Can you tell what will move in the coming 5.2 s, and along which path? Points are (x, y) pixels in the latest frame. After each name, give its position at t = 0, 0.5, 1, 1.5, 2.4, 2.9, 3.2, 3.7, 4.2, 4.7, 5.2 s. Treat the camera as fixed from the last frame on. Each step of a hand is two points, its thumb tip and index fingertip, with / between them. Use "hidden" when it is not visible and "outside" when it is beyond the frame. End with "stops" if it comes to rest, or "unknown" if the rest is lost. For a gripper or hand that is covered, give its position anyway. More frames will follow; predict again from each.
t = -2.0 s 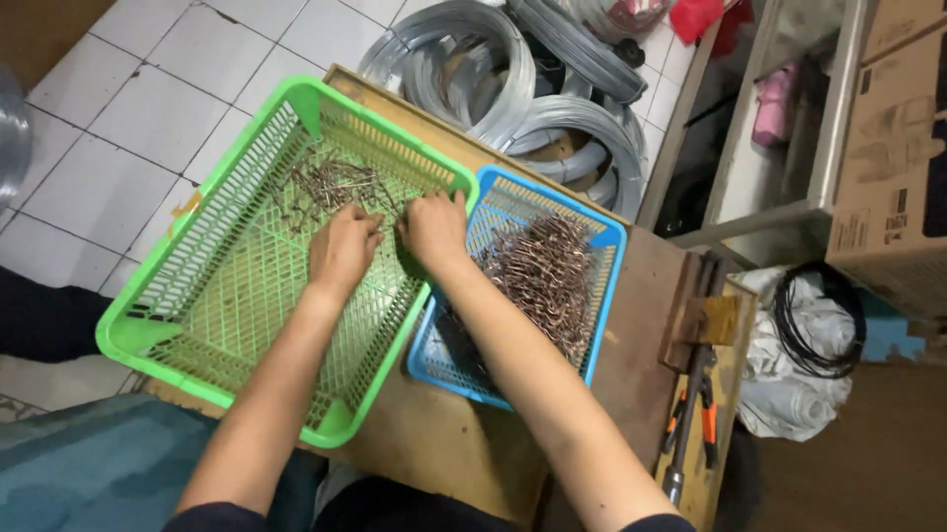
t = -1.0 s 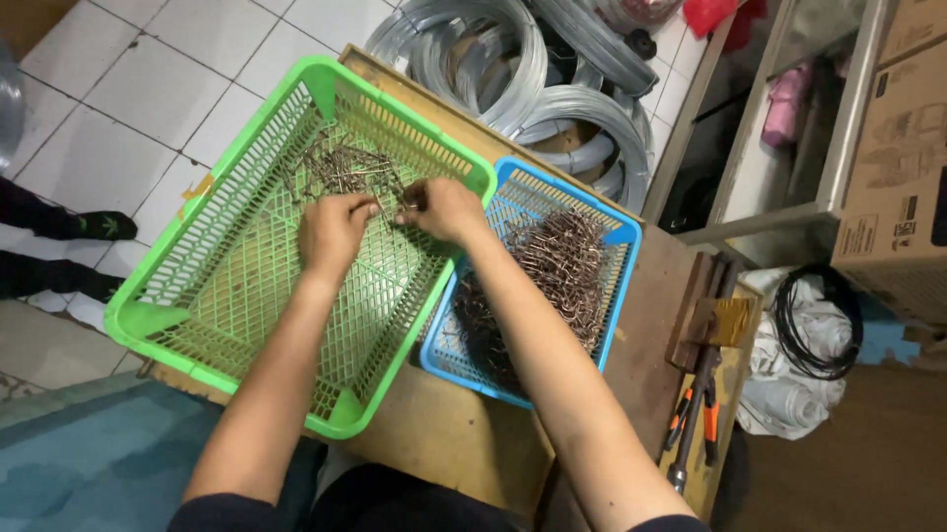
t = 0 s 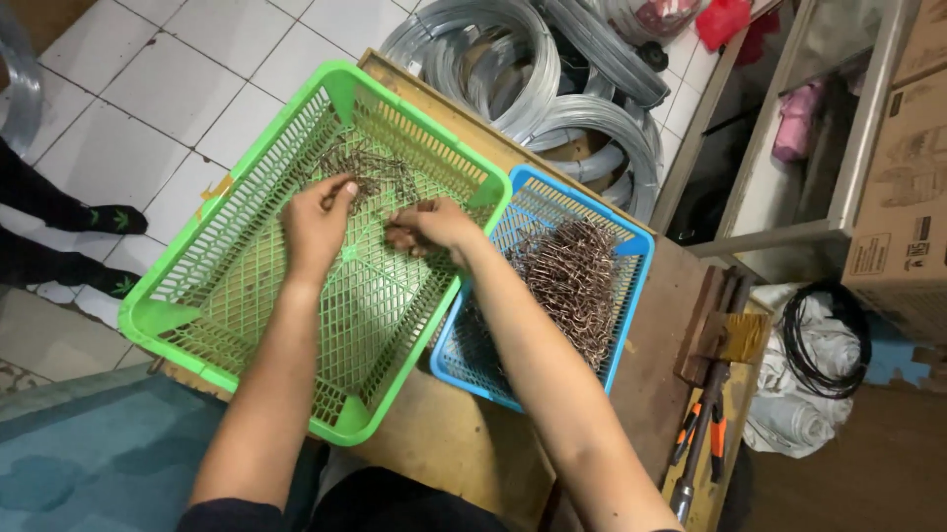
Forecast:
metal lever handle of the bending tool: (695, 442) (695, 442) (695, 442) (695, 442) (723, 488) (738, 483) (726, 473) (694, 466) (694, 465) (698, 451) (691, 446)
short copper wire piece: (364, 185) (521, 235) (652, 308) (687, 353) (690, 348) (695, 344) (688, 345) (698, 351) (710, 354) stops
left hand: (347, 192)/(346, 180) (499, 237)/(510, 229) (637, 302)/(640, 298) (679, 347)/(680, 345) (684, 347)/(681, 339) (688, 344)/(686, 340) (691, 343)/(690, 339) (701, 352)/(703, 343) (715, 345)/(706, 351) (711, 342)/(711, 344) (711, 341)/(711, 341)
right hand: (390, 218)/(396, 224) (539, 239)/(533, 239) (662, 323)/(664, 318) (701, 357)/(686, 358) (736, 481)/(705, 498) (737, 478)/(721, 496) (726, 466)/(711, 489) (699, 461)/(671, 471) (714, 440)/(654, 472) (707, 433)/(645, 460) (704, 435)/(650, 455)

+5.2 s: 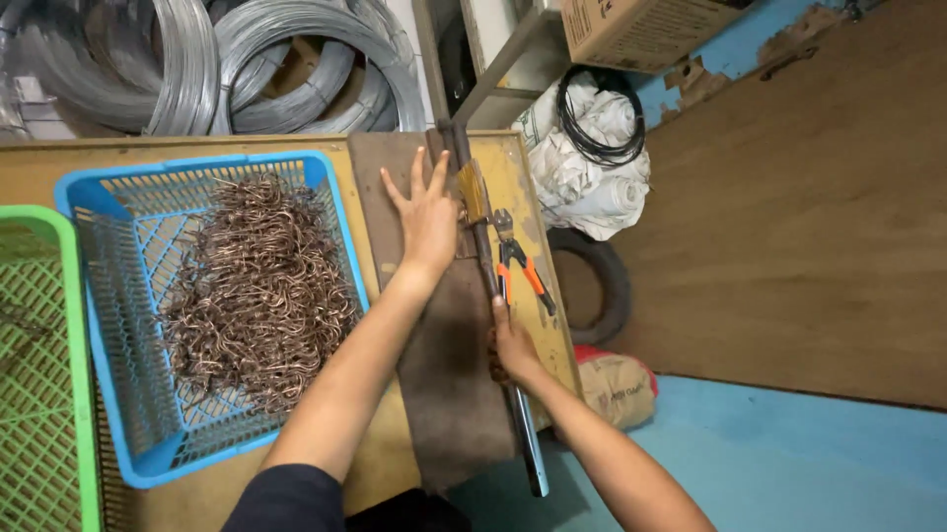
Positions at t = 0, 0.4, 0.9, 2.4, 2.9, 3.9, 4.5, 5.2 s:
short copper wire piece: (462, 217) (462, 220) (463, 226) (299, 268) hidden hidden hidden hidden
short copper wire piece: hidden hidden hidden hidden hidden hidden outside (338, 246)
left hand: (454, 211)/(456, 211) (455, 215)/(455, 213) (459, 215)/(455, 216) (284, 274)/(278, 266) (236, 276)/(225, 262) outside outside (323, 271)/(325, 255)
right hand: (494, 303)/(483, 345) (494, 303)/(485, 347) (492, 332)/(513, 341) (317, 266)/(314, 248) (279, 235)/(273, 224) (3, 324)/(21, 314) outside (353, 232)/(358, 239)

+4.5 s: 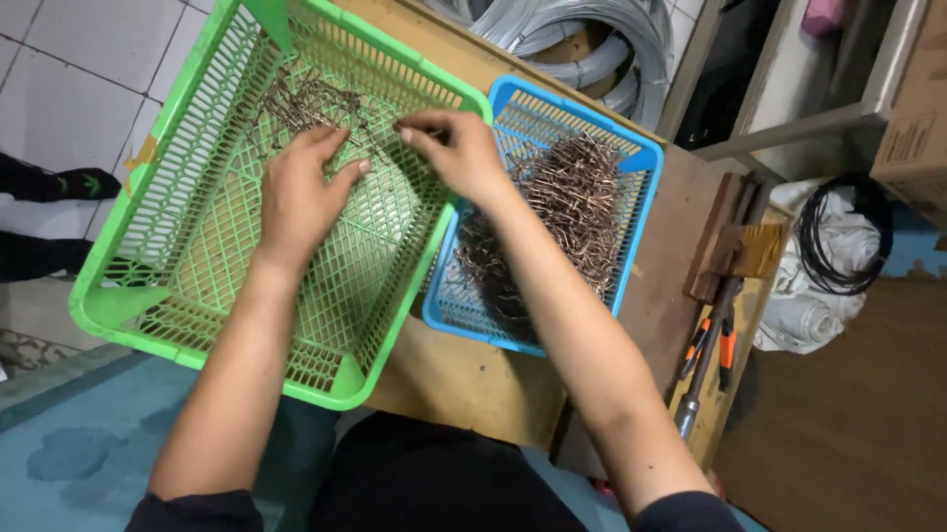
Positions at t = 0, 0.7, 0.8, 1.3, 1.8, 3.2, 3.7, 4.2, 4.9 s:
metal lever handle of the bending tool: (701, 372) (701, 372) (701, 372) (701, 372) (752, 402) (767, 409) (716, 393) (718, 389) (715, 373)
short copper wire piece: (388, 139) (699, 257) (732, 273) (778, 298) (734, 275) (737, 278) (751, 288) stops
left hand: (367, 161)/(346, 130) (684, 272)/(700, 262) (721, 285)/(732, 276) (752, 296)/(760, 292) (714, 271)/(719, 266) (727, 271)/(729, 267) (745, 285)/(747, 281) (749, 286)/(752, 279) (754, 278)/(749, 282)
right hand: (404, 138)/(401, 128) (713, 253)/(699, 256) (736, 273)/(718, 277) (735, 366)/(724, 362) (778, 410)/(751, 425) (782, 419)/(767, 436) (728, 397)/(711, 413) (772, 373)/(689, 375) (744, 356)/(679, 378)

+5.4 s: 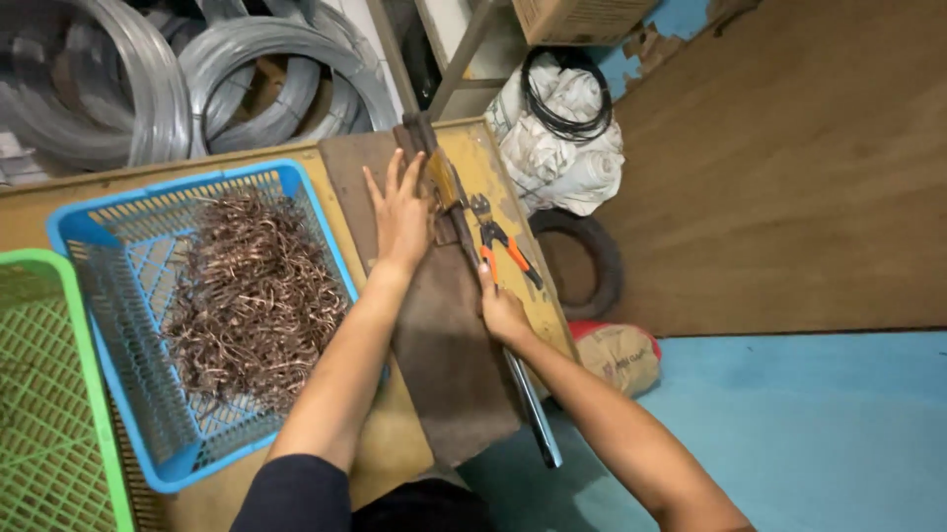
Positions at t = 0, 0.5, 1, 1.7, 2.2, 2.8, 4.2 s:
metal lever handle of the bending tool: (491, 296) (487, 298) (487, 300) (525, 305) (526, 300) (493, 326) (490, 315)
short copper wire piece: (440, 213) (438, 214) (439, 212) (441, 225) (442, 227) (440, 284) hidden
left hand: (433, 210)/(433, 207) (434, 206)/(434, 195) (437, 209)/(431, 190) (437, 231)/(436, 223) (437, 233)/(435, 229) (425, 299)/(426, 292) (249, 399)/(245, 389)
right hand: (476, 267)/(486, 299) (472, 266)/(480, 296) (476, 278)/(489, 304) (500, 289)/(522, 296) (503, 285)/(521, 288) (483, 319)/(502, 320) (298, 356)/(293, 346)

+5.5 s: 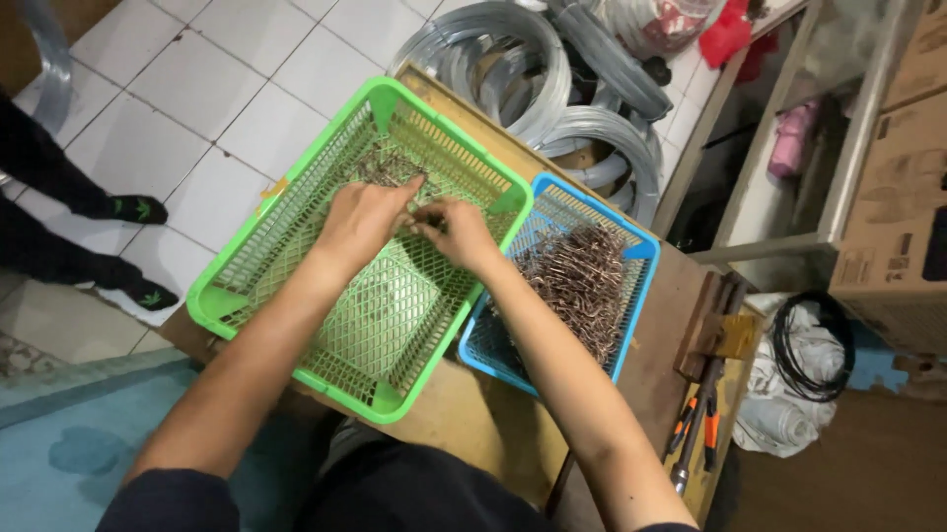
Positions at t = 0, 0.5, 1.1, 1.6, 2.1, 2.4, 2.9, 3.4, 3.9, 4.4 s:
metal lever handle of the bending tool: (692, 436) (692, 436) (692, 436) (699, 461) (746, 473) (732, 470) (703, 457) (687, 458) (693, 449) (696, 444)
short copper wire piece: (410, 216) (611, 262) (723, 363) (706, 348) (697, 345) (704, 346) (715, 355) (708, 354) (717, 354) (729, 360)
left hand: (402, 218)/(417, 185) (589, 271)/(603, 262) (702, 357)/(702, 353) (700, 342)/(700, 340) (688, 345)/(691, 342) (696, 346)/(697, 342) (709, 354)/(712, 348) (702, 351)/(702, 346) (707, 351)/(709, 346) (719, 352)/(725, 342)
right hand: (421, 231)/(416, 219) (625, 263)/(613, 265) (721, 418)/(715, 417) (708, 461)/(684, 467) (745, 477)/(735, 489) (731, 473)/(718, 483) (697, 458)/(682, 463) (722, 434)/(650, 432) (705, 424)/(668, 458) (709, 422)/(656, 440)

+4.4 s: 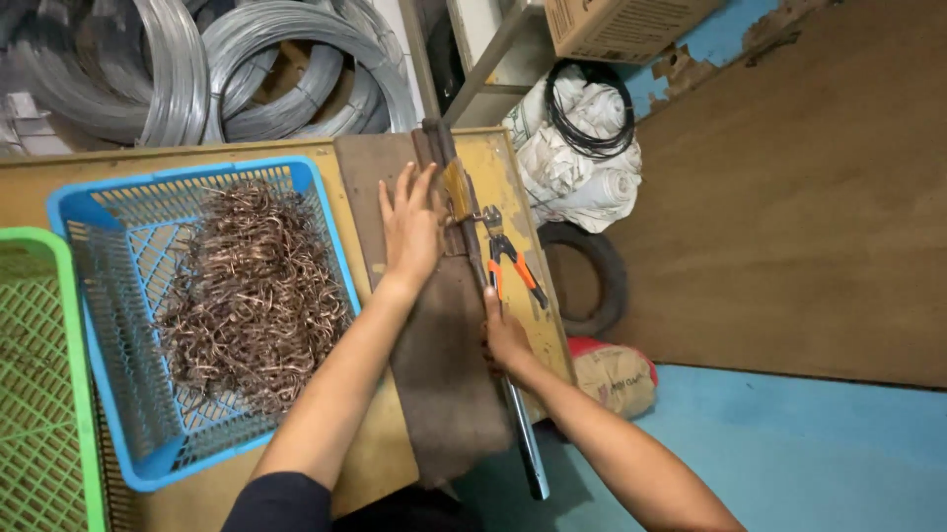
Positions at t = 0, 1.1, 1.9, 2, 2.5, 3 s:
metal lever handle of the bending tool: (494, 313) (492, 318) (523, 301) (516, 311) (484, 329) (455, 324)
short copper wire piece: (457, 219) (454, 223) (461, 248) (455, 257) (369, 312) (237, 229)
left hand: (442, 221)/(442, 206) (446, 221)/(444, 214) (453, 249)/(452, 243) (445, 260)/(442, 254) (351, 322)/(356, 315) (227, 239)/(223, 233)
right hand: (480, 291)/(478, 331) (476, 316)/(496, 323) (512, 300)/(531, 305) (507, 309)/(525, 313) (465, 314)/(492, 306) (283, 254)/(232, 225)

